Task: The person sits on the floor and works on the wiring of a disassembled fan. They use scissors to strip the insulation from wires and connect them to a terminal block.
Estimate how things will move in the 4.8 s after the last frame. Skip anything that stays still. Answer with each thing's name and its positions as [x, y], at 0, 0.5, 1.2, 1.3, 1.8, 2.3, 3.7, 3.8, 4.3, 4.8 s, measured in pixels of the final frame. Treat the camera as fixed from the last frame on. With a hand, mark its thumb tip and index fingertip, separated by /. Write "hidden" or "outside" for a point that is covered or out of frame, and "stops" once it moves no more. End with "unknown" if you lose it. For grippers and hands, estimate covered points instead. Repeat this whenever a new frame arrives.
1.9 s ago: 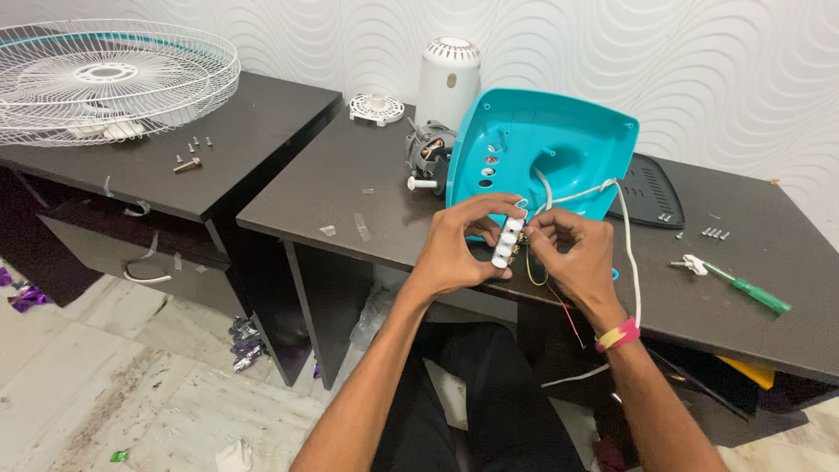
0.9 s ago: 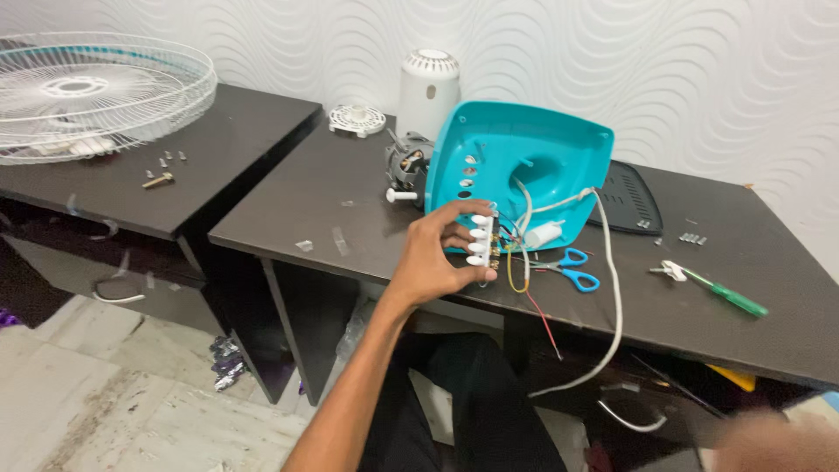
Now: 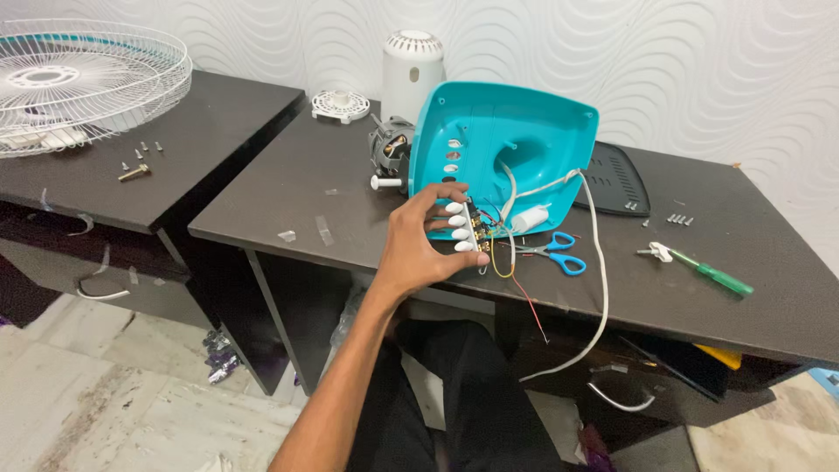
white push-button switch block: [464, 228] [458, 230] [447, 231] [446, 231] [446, 231] [456, 236] [478, 227] stops
blue-handled scissors: [552, 252] [552, 252] [552, 252] [552, 252] [552, 252] [552, 252] [552, 252] [552, 252] [552, 252] [569, 271]
thin dark wire: [488, 214] [482, 211] [485, 217] [484, 217] [481, 222] [490, 218] [522, 247] [529, 247] [523, 228] [522, 210]
left hand: [484, 260]/[461, 200] [477, 256]/[469, 199] [468, 250]/[460, 217] [467, 251]/[459, 217] [470, 247]/[457, 216] [475, 238]/[467, 203] [512, 232]/[521, 224] [519, 247]/[531, 230] [528, 239]/[528, 231] [517, 220]/[518, 214]
right hand: [637, 333]/[630, 313] [483, 214]/[485, 197] [502, 211]/[495, 214] [497, 212]/[490, 212] [516, 218]/[513, 211] [550, 223]/[545, 222] [545, 254]/[540, 254] [554, 251]/[547, 250] [569, 254]/[563, 240] [563, 290]/[575, 256]

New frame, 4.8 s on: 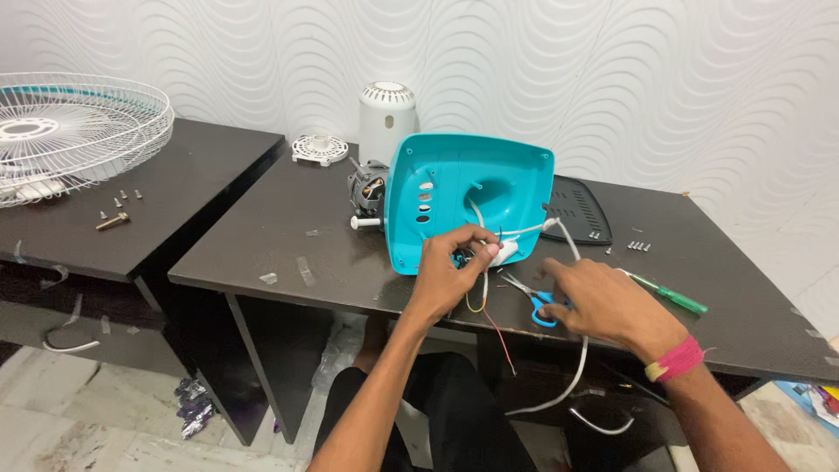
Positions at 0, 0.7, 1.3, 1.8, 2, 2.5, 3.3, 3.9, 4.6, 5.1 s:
blue-handled scissors: [535, 299] [543, 280] [518, 285] [513, 284] [513, 284] [515, 284] [510, 285] [504, 290] [485, 295] [482, 298]
right hand: [542, 314]/[551, 281] [558, 290]/[555, 271] [517, 305]/[517, 270] [518, 302]/[515, 271] [518, 301]/[516, 272] [525, 296]/[518, 269] [516, 299]/[519, 271] stops

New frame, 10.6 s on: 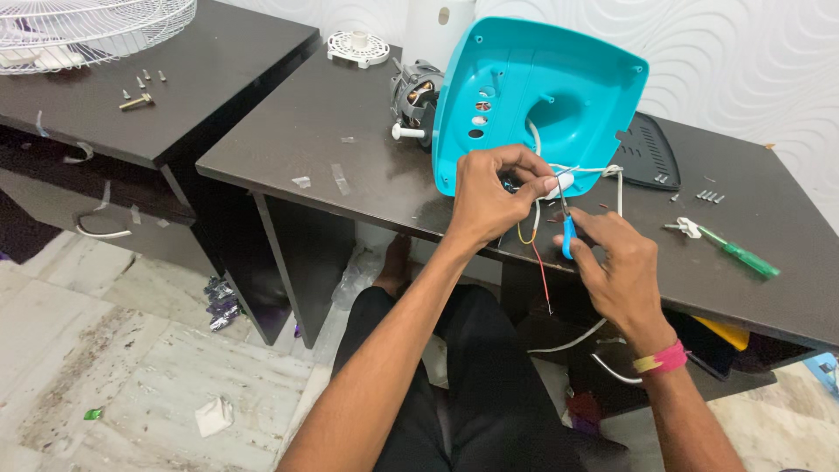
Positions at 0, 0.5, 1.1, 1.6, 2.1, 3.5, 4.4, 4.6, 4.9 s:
blue-handled scissors: [568, 223] [571, 225] [601, 239] [624, 217] stops
thin dark wire: [557, 176] [554, 174] [552, 175] [555, 190] [555, 199] [557, 203] stops
left hand: [556, 181]/[547, 176] [551, 176]/[546, 174] [551, 178]/[549, 175] [552, 196]/[550, 188] [550, 202]/[548, 194] [546, 205]/[546, 198] stops
right hand: [567, 238]/[569, 211] [562, 243]/[569, 213] [613, 254]/[616, 229] [578, 212]/[584, 190] [565, 202]/[571, 196] [567, 200]/[555, 220] [561, 217]/[559, 211] [564, 214]/[562, 208] [565, 215]/[565, 207]

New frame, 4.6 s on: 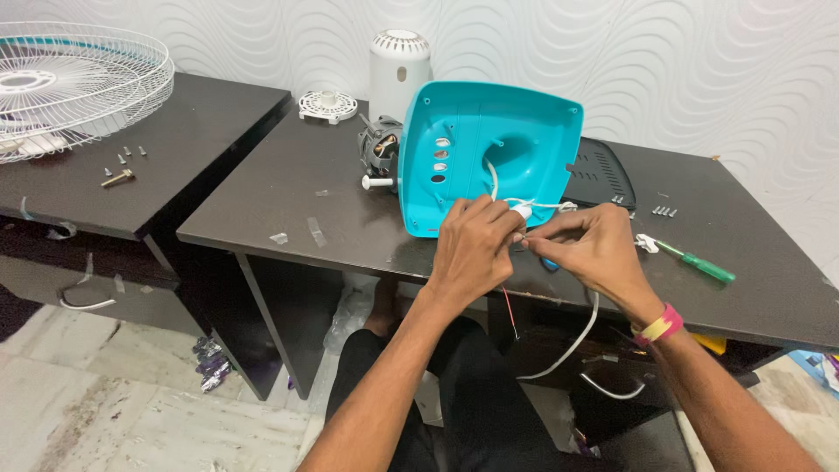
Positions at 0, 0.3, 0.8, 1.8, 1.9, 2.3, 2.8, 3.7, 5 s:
right hand: [531, 242]/[530, 236] [532, 242]/[532, 235] [531, 243]/[534, 237] [539, 248]/[539, 241] [539, 249]/[541, 243] [527, 254]/[529, 229] [530, 245]/[529, 235] [527, 248]/[524, 235] [586, 250]/[591, 241]

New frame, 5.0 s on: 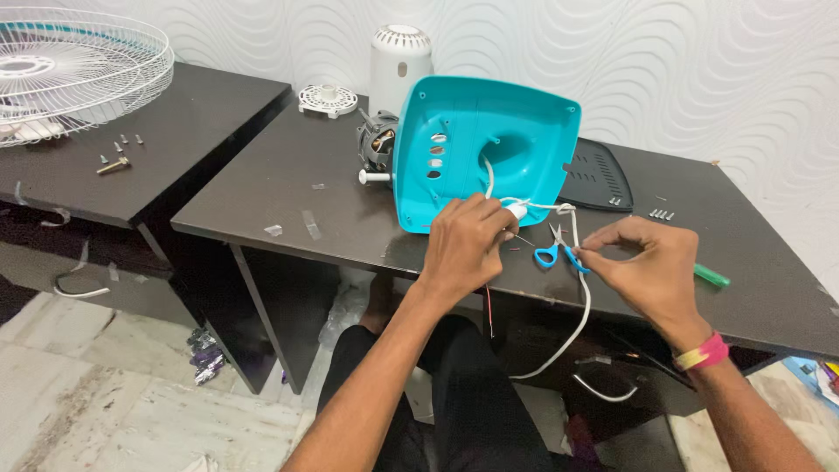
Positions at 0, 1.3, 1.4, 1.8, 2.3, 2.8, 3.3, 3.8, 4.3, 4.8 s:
blue-handled scissors: [558, 249] [558, 249] [558, 249] [558, 249] [562, 254] [576, 259] [577, 258] [556, 268] [542, 261] [573, 263]
left hand: [504, 233]/[506, 233] [511, 237]/[511, 234] [511, 237]/[512, 233] [515, 238]/[514, 234] [524, 242]/[519, 239] [524, 243]/[524, 239] [519, 236]/[520, 233] [520, 229]/[518, 227] [517, 228]/[518, 225] [520, 228]/[517, 215]
right hand: [585, 251]/[590, 242] [541, 250]/[547, 225] [538, 263]/[546, 214] [535, 250]/[543, 237] [551, 254]/[573, 252] [574, 277]/[593, 259] [566, 278]/[563, 251] [531, 283]/[544, 267] [525, 278]/[538, 260] [563, 276]/[585, 269]

